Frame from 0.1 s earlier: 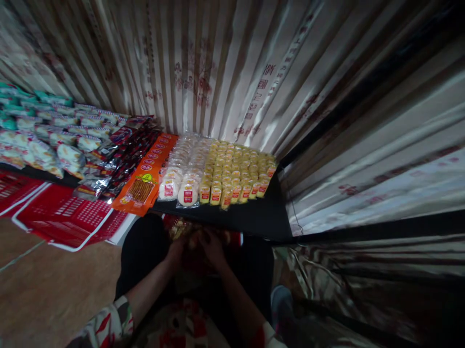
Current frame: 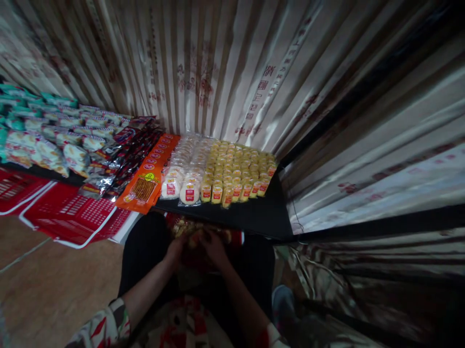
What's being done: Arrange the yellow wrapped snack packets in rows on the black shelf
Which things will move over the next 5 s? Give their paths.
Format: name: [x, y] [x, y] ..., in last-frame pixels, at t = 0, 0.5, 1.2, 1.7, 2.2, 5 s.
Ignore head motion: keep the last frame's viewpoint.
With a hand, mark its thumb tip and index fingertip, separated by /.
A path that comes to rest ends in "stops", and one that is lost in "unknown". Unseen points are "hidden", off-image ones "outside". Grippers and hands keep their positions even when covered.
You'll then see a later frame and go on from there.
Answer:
yellow wrapped snack packet: hidden [208, 232] [256, 217] [280, 202] [291, 185] [271, 176]
left hand: [189, 238]/[193, 235] [206, 240]/[204, 236] [252, 217]/[254, 208] [281, 200]/[281, 196] [289, 183]/[290, 176] unknown
right hand: [201, 237]/[201, 228] [212, 233]/[214, 221] [262, 219]/[260, 209] [285, 205]/[285, 198] [292, 189]/[292, 184] [203, 228]/[199, 228]

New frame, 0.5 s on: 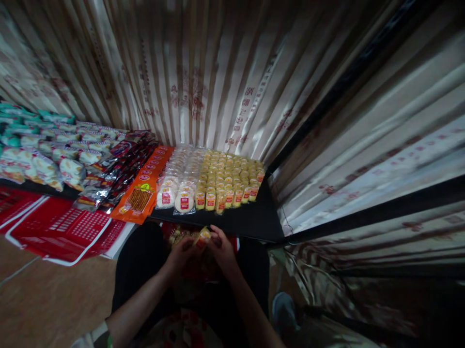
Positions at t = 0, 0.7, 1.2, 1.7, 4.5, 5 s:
yellow wrapped snack packet: [203, 238] [247, 220] [269, 205] [277, 189] [261, 182] [261, 182]
left hand: [201, 245]/[200, 242] [244, 221]/[246, 212] [269, 203]/[269, 200] [275, 187]/[276, 180] unknown
right hand: [207, 239]/[209, 227] [253, 222]/[251, 212] [273, 207]/[273, 201] [278, 193]/[278, 188] [199, 236]/[194, 236] [202, 236]/[198, 234]

